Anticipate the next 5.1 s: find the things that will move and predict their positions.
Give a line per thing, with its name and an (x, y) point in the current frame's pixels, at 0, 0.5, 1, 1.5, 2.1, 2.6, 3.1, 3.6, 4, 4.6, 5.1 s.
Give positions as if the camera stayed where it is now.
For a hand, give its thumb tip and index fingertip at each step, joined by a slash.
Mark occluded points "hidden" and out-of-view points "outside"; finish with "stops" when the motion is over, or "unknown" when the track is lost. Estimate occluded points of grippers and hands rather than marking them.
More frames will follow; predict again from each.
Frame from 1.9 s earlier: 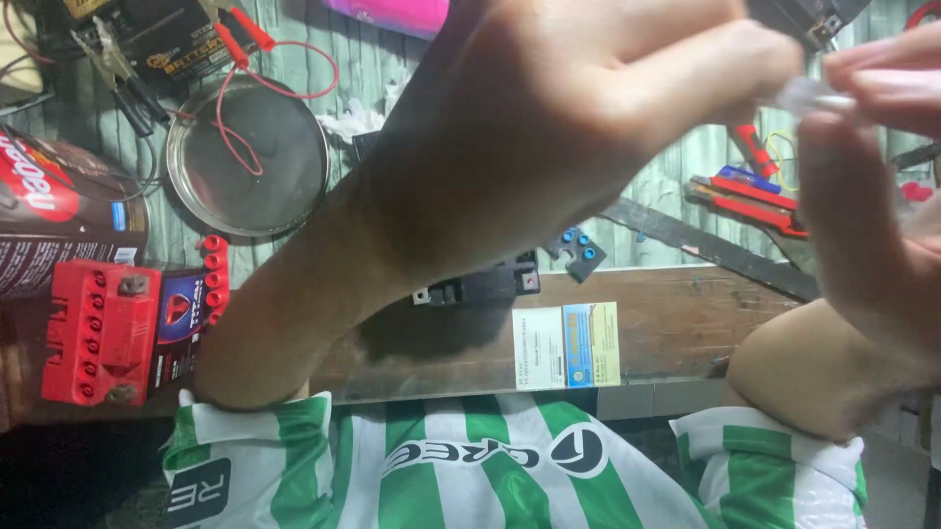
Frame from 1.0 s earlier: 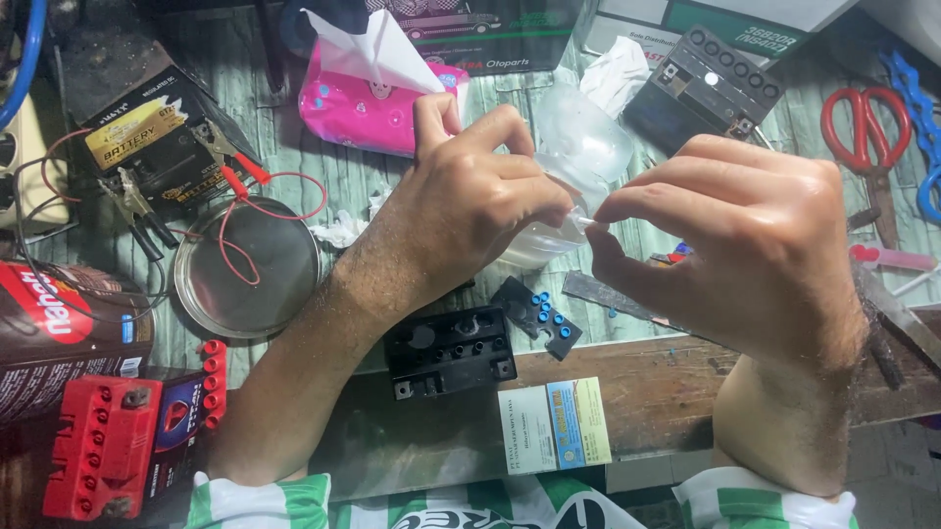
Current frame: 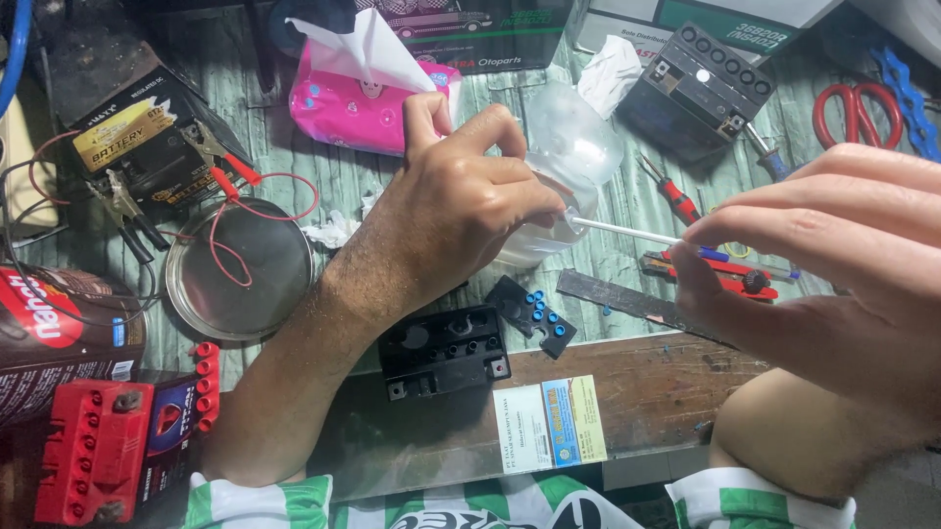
clear syringe with white plunger: (570, 220) (569, 220) (636, 285) (644, 404) (472, 386) (472, 365) (463, 357) (466, 354) (465, 356) (464, 363) (461, 364)
left hand: (555, 188)/(540, 211) (555, 193)/(544, 210) (572, 256)/(605, 274) (496, 375)/(518, 433) (467, 387)/(453, 377) (471, 364)/(458, 355) (467, 347)/(458, 356) (472, 349)/(463, 351) stops
right hand: (668, 261)/(693, 242) (665, 269)/(684, 244) (756, 369)/(786, 290) (789, 387)/(763, 348) (503, 345)/(517, 344) (493, 330)/(502, 325) (477, 330)/(495, 303) (485, 329)/(511, 322) (494, 339)/(493, 329) (486, 352)/(489, 348) (476, 366)/(471, 366)

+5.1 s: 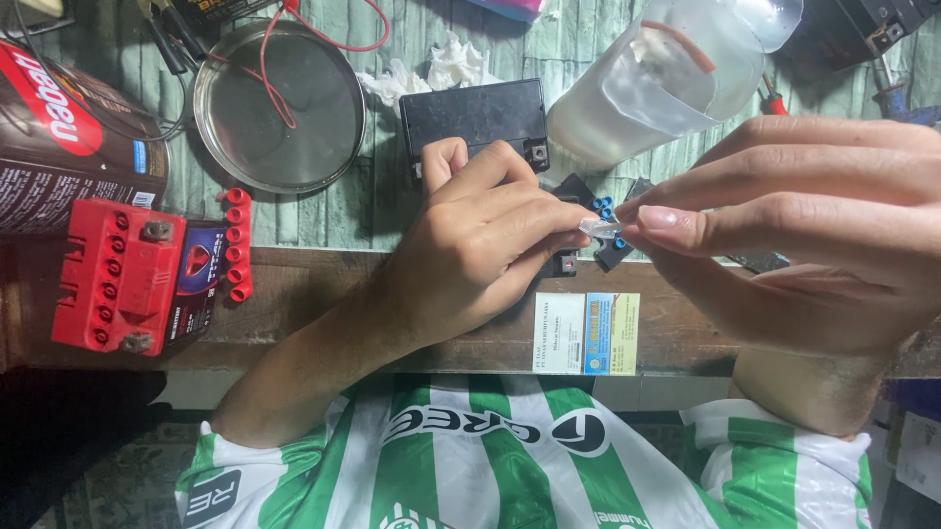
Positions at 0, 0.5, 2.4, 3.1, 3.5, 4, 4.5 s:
clear syringe with white plunger: (593, 228) (592, 228) outside (764, 47) (760, 54) (770, 60) (773, 63)
left hand: (589, 225)/(587, 219) (583, 222)/(584, 219) (854, 48)/(848, 91) (755, 24)/(732, 46) (746, 34)/(724, 53) (754, 18)/(720, 55) (755, 27)/(722, 55)
right hand: (624, 228)/(638, 220) (628, 220)/(622, 235) outside (775, 37)/(801, 76) (787, 24)/(808, 60) (859, 25)/(875, 77) (898, 36)/outside

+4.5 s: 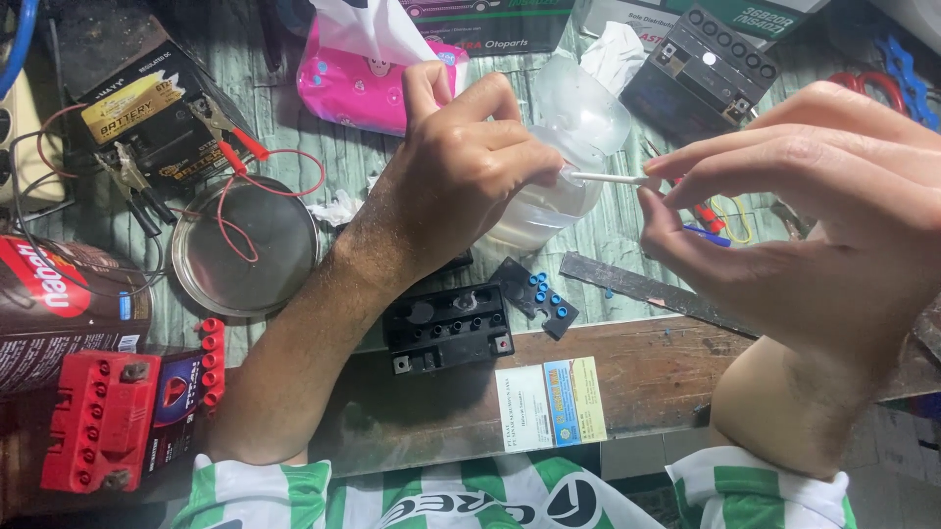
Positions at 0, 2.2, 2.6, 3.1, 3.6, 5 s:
clear syringe with white plunger: (570, 176) (491, 316) (470, 309) (454, 317) (434, 326) (430, 335)
left hand: (563, 148)/(545, 171) (452, 339)/(444, 326) (449, 321)/(435, 315) (445, 318)/(433, 316) (433, 327)/(427, 320) (441, 329)/(434, 319)
right hand: (638, 153)/(676, 200) (673, 285)/(702, 242) (561, 260)/(594, 221) (511, 275)/(537, 245) (460, 297)/(470, 284) (450, 342)/(459, 343)

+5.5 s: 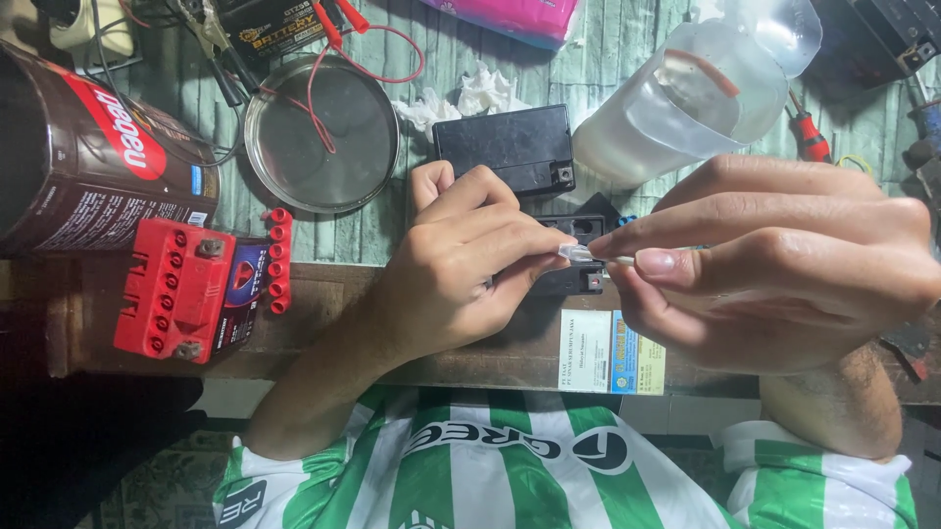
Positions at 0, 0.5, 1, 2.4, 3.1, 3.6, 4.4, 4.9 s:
clear syringe with white plunger: (572, 253) (571, 254) (571, 255) (559, 250) (909, 268) (863, 80) (790, 73) (794, 78)
left hand: (567, 250)/(567, 240) (566, 248)/(566, 242) (567, 252)/(562, 246) (557, 238)/(537, 258) (790, 192)/(800, 221) (897, 74)/(838, 66) (776, 46)/(762, 69) (769, 35)/(760, 65)
right hand: (605, 251)/(634, 261) (608, 250)/(637, 260) (600, 247)/(645, 262) (558, 262)/(586, 276) (893, 259)/outside (871, 52)/(882, 73) (824, 50)/(812, 77) (868, 47)/(838, 94)

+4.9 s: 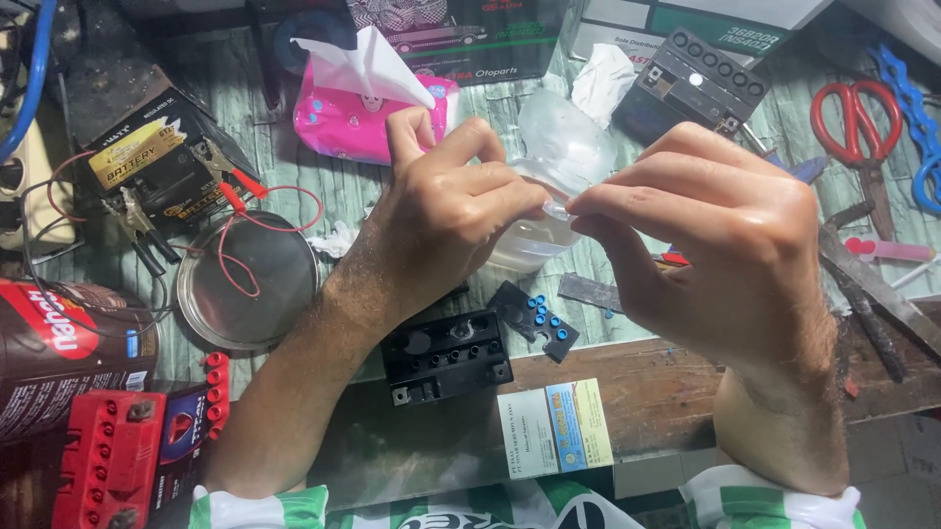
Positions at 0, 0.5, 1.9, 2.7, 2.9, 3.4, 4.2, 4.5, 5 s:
clear syringe with white plunger: (553, 209) (558, 210) (554, 220) (627, 455) (554, 449) (401, 418) (402, 390) stops
left hand: (537, 175)/(538, 196) (549, 186)/(536, 206) (544, 200)/(537, 207) (505, 451)/(487, 467) (447, 436)/(424, 487) (389, 406)/(380, 413) (396, 382)/(387, 385) (416, 386)/(399, 380) (408, 390)/(397, 383)
right hand: (578, 191)/(575, 223) (620, 204)/(622, 223) (575, 291)/(572, 154) outside/(691, 364) outside (450, 403)/(484, 404) (424, 364)/(443, 378) (419, 365)/(440, 377) (419, 375)/(444, 388)

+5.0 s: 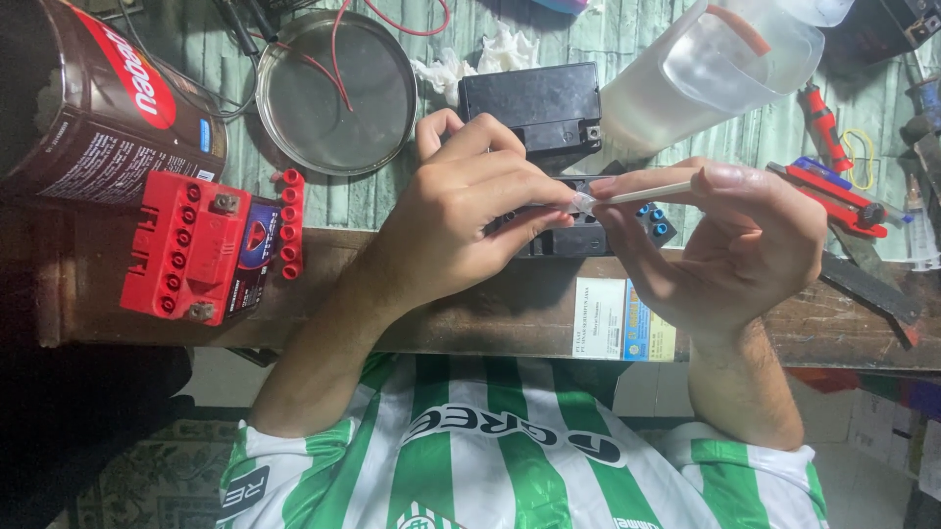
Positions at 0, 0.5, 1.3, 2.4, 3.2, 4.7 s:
left hand: (574, 216)/(571, 203) (573, 213)/(570, 203) (569, 205)/(570, 201) (571, 206)/(572, 205) (572, 209)/(575, 205) outside
right hand: (604, 195)/(708, 182) (605, 202)/(703, 183) (636, 213)/(665, 201) (608, 228)/(601, 204) (601, 228)/(611, 206) outside/(863, 7)

